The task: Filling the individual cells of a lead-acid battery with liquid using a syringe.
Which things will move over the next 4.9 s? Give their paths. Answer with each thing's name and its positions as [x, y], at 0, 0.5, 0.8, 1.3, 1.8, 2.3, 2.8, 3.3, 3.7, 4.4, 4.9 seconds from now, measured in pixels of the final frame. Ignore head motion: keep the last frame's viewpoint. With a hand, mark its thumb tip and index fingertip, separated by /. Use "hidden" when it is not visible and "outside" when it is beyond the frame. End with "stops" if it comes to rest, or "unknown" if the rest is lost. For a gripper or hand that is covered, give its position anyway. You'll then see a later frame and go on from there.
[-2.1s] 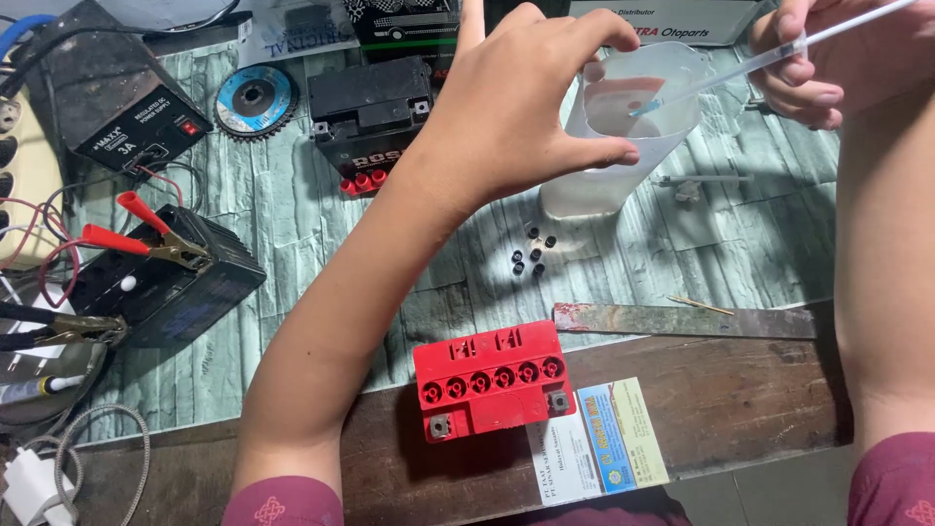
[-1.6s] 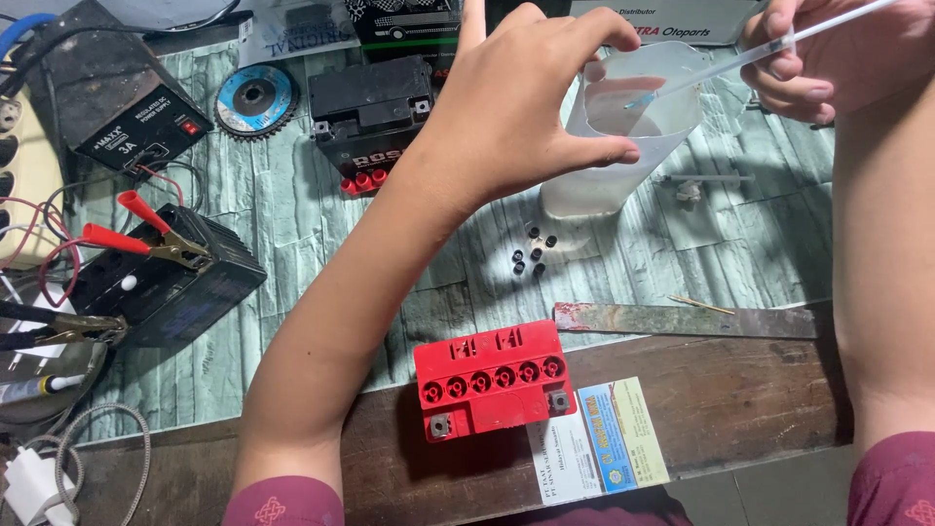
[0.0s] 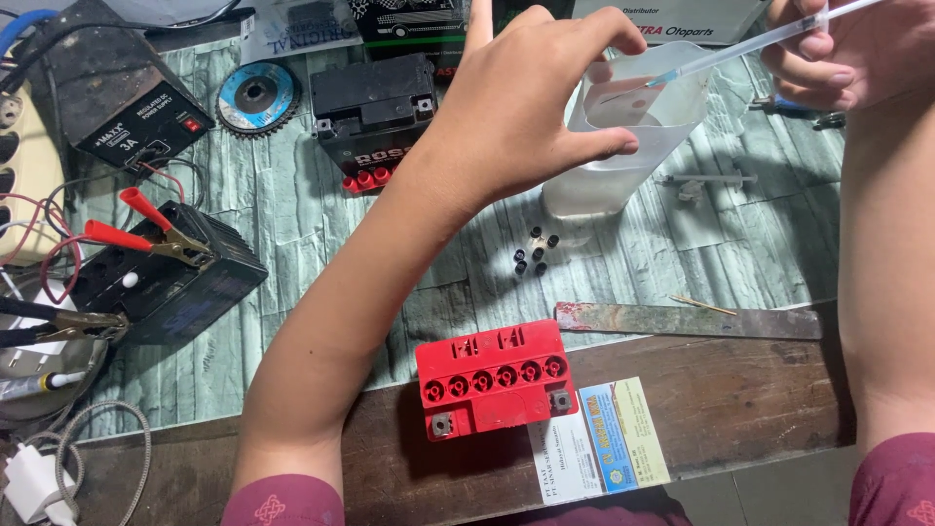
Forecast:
thin clear plastic syringe with blue needle hub: hidden hidden hidden [713, 293] [633, 379] [590, 397] [478, 458] [450, 471] [451, 472] [451, 470] [456, 464]
left hand: [635, 153]/[631, 59] [663, 160]/[637, 20] unknown

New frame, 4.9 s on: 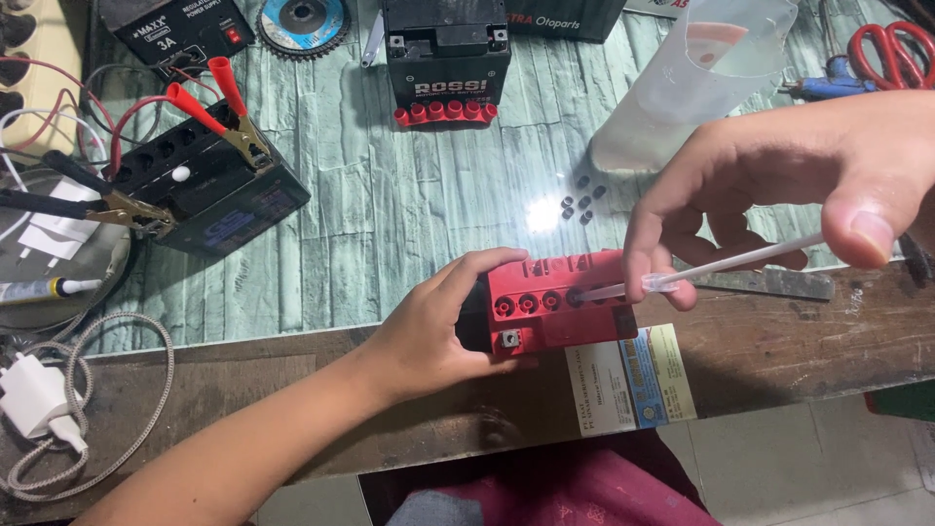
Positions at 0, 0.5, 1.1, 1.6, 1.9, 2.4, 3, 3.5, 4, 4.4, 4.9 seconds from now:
right hand: [859, 237]/[662, 312] [866, 232]/[664, 307] [857, 231]/[653, 302] [871, 246]/[656, 315] [815, 244]/[642, 312] [793, 247]/[634, 309] [811, 252]/[642, 309] [808, 256]/[642, 314] [809, 272]/[637, 314] [811, 275]/[654, 323] [784, 279]/[645, 319]

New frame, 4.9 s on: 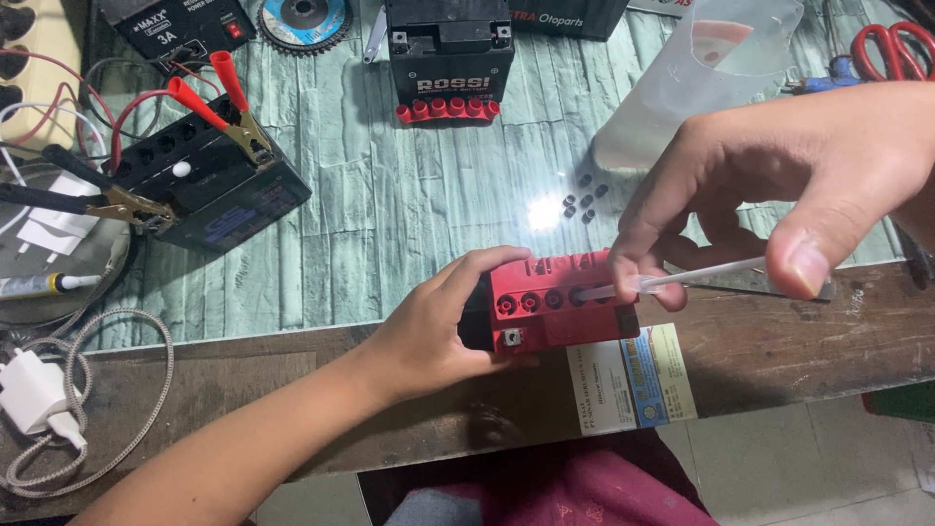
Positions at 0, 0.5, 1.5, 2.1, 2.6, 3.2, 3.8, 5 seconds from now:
right hand: [795, 277]/[649, 317] [778, 277]/[643, 303] [761, 278]/[648, 309] [755, 272]/[651, 304] [738, 275]/[653, 303] [725, 278]/[650, 304] [722, 277]/[652, 305] [703, 266]/[647, 300]

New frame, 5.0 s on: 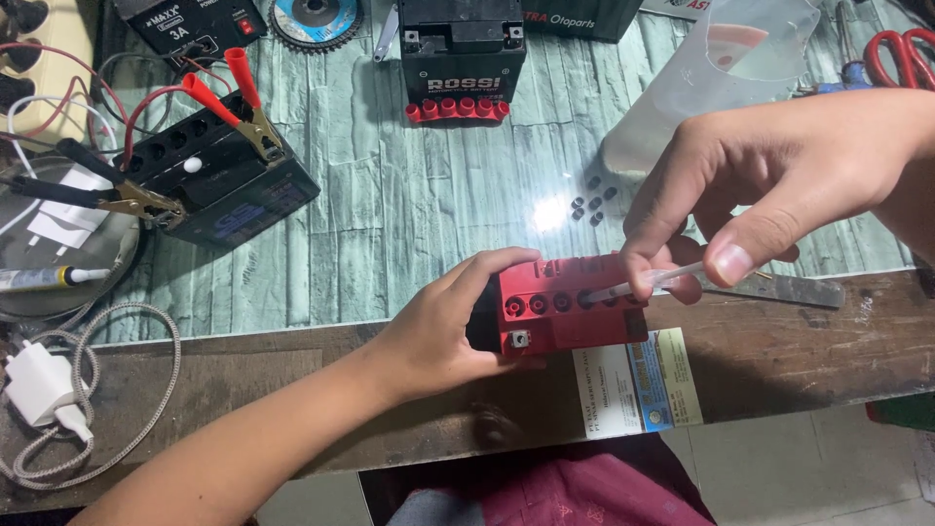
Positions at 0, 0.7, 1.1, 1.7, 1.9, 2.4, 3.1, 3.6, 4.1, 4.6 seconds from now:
right hand: [716, 272]/[656, 305] [704, 276]/[648, 298] [697, 276]/[647, 302] [682, 279]/[658, 306] [679, 276]/[656, 304] [675, 280]/[660, 308] [670, 282]/[667, 312] [683, 290]/[659, 310] stops

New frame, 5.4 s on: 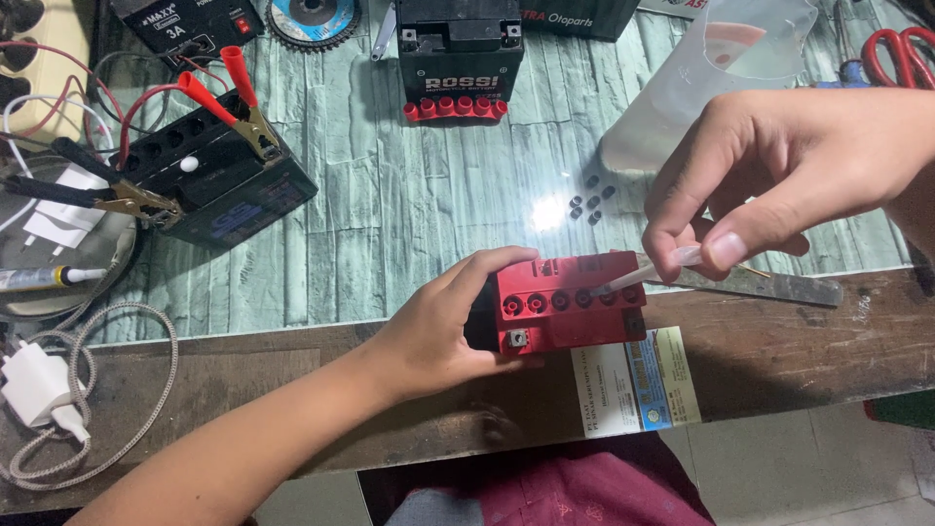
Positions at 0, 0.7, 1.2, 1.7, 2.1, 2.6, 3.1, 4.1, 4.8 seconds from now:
thin clear plastic syringe with blue needle hub: [652, 269] [672, 267] [828, 183] [885, 97] [918, 47] [886, 58] [842, 68] [827, 63] [837, 60]
right hand: [708, 262]/[669, 280] [733, 256]/[697, 281] [927, 202]/outside unknown

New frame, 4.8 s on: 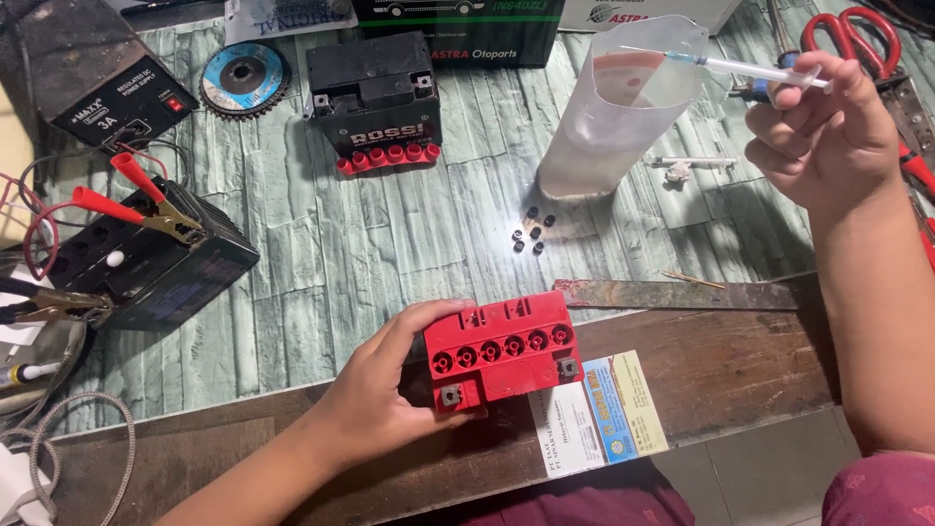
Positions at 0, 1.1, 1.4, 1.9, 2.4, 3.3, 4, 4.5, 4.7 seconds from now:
thin clear plastic syringe with blue needle hub: [754, 70] [757, 78] [755, 84] [758, 76] [756, 83] hidden [655, 43] [647, 54] [649, 51]
left hand: [478, 416]/[462, 308] [477, 415]/[462, 308] [477, 415]/[460, 308] [476, 415]/[460, 309] [475, 431]/[461, 305] [656, 50]/[658, 26] [661, 74]/[655, 86] [650, 71]/[638, 86] [651, 74]/[646, 87]
right hand: [848, 68]/[810, 65] [855, 71]/[812, 72] [849, 75]/[807, 75] [859, 71]/[820, 69] [864, 81]/[811, 73] unknown

